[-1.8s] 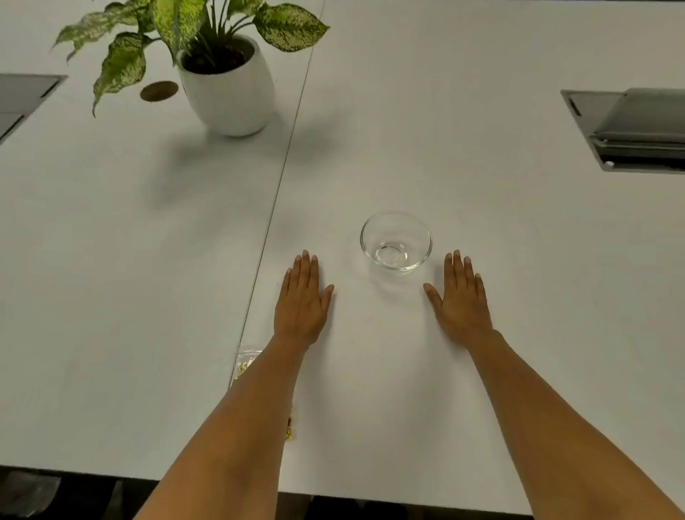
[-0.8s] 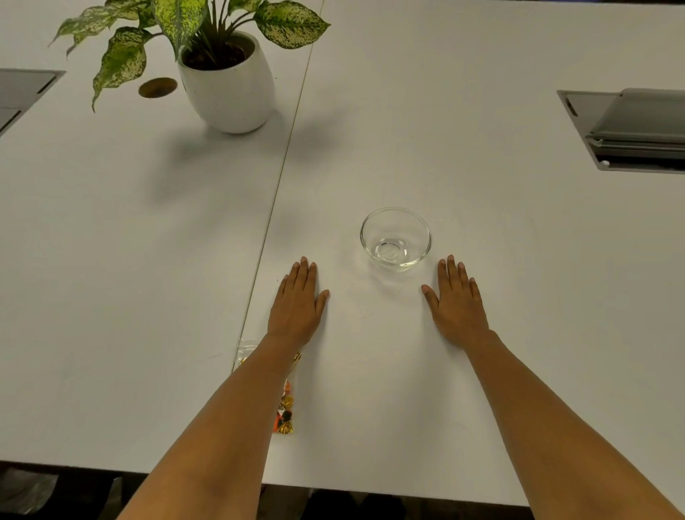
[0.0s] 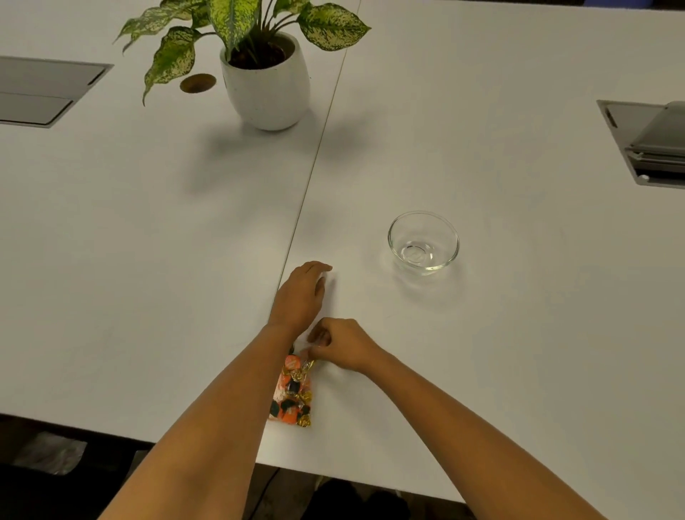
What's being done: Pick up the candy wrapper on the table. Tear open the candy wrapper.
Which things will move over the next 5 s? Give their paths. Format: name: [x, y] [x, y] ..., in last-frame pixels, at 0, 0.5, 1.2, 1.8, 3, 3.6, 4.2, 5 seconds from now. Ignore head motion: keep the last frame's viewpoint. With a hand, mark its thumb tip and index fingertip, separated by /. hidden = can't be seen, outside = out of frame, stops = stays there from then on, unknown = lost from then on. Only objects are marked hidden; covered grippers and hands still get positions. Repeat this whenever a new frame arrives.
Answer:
clear plastic candy bag: [293, 386] [334, 293] [379, 232] [391, 218] [396, 234] [392, 224] [403, 219] [404, 213]
orange and gold wrapped candies: [292, 393] [334, 299] [379, 238] [389, 235] [395, 244] [389, 236] [396, 236] [399, 221]
left hand: [321, 279]/[328, 266] [336, 228]/[337, 255] [373, 213]/[367, 211] [385, 205]/[381, 206] [390, 199]/[390, 202] [384, 195]/[383, 194] [399, 203]/[393, 194] [387, 203]/[380, 188]
right hand: [302, 353]/[309, 340] [339, 281]/[334, 271] [390, 194]/[403, 188] [395, 205]/[395, 195] [404, 189]/[401, 193] [397, 206]/[393, 209] [412, 196]/[405, 193] [431, 195]/[421, 191]

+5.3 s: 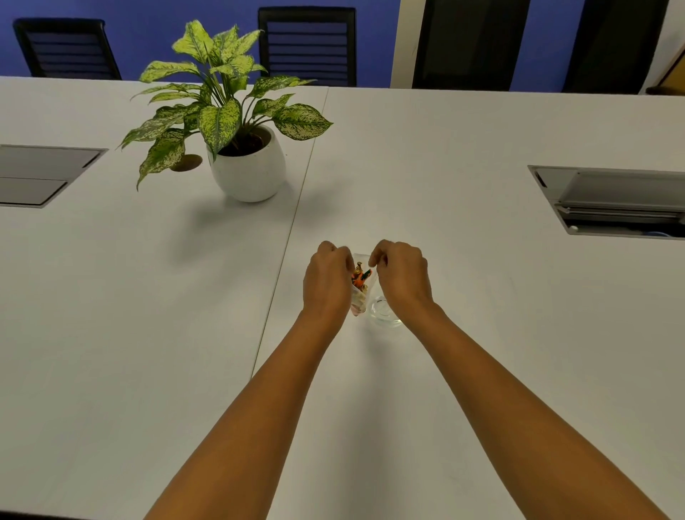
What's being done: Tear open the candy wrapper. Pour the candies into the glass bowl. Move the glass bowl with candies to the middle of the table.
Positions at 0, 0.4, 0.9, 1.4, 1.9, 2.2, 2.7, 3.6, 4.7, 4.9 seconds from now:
clear plastic candy bag: [361, 282] [362, 278] [380, 250] [396, 261] [402, 270] [396, 276] [388, 269] [377, 283] [290, 406] [291, 407]
orange and gold wrapped candies: [360, 284] [360, 278] [374, 250] [403, 265] [409, 272] [399, 288] [385, 301] stops
left hand: [349, 267]/[347, 263] [352, 270]/[345, 256] [354, 232]/[367, 217] [363, 244]/[370, 235] [379, 278]/[374, 275] [376, 289]/[372, 288] [374, 287]/[370, 287] [341, 271]/[343, 270] [249, 393]/[249, 378] [250, 395]/[248, 381]
right hand: [388, 258]/[377, 258] [384, 271]/[381, 260] [400, 256]/[391, 256] [423, 255]/[416, 252] [433, 251]/[426, 244] [424, 257]/[417, 251] [417, 247]/[410, 239] [414, 269]/[410, 262] [323, 397]/[320, 378] [323, 400]/[323, 371]

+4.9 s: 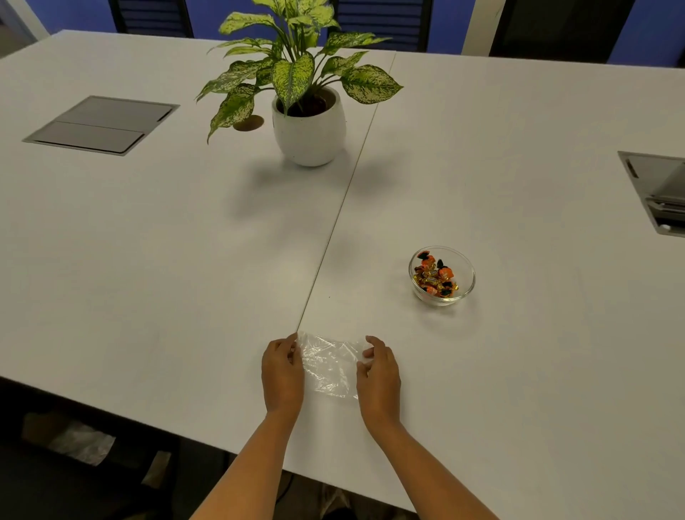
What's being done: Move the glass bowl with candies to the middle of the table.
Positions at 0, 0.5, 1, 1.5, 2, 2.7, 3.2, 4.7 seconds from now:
clear plastic candy bag: [331, 366] [345, 374] [345, 374] [345, 374] [345, 374] hidden hidden hidden
glass bowl: [442, 276] [442, 276] [441, 275] [442, 275] [436, 234] [377, 164] [365, 178] [365, 177]
orange and gold wrapped candies: [436, 277] [436, 277] [434, 278] [433, 278] [429, 239] [372, 170] [361, 185] [362, 182]
left hand: [295, 348]/[294, 335] [339, 298]/[337, 283] [431, 308]/[416, 254] [437, 307]/[423, 251] [429, 264]/[419, 213] [375, 185]/[364, 148] [363, 196]/[352, 165] [356, 195]/[345, 170]
right hand: [363, 364]/[366, 337] [423, 314]/[440, 292] [441, 314]/[471, 264] [439, 308]/[464, 266] [435, 266]/[457, 221] [381, 187]/[396, 155] [367, 199]/[380, 170] [375, 193]/[389, 172]

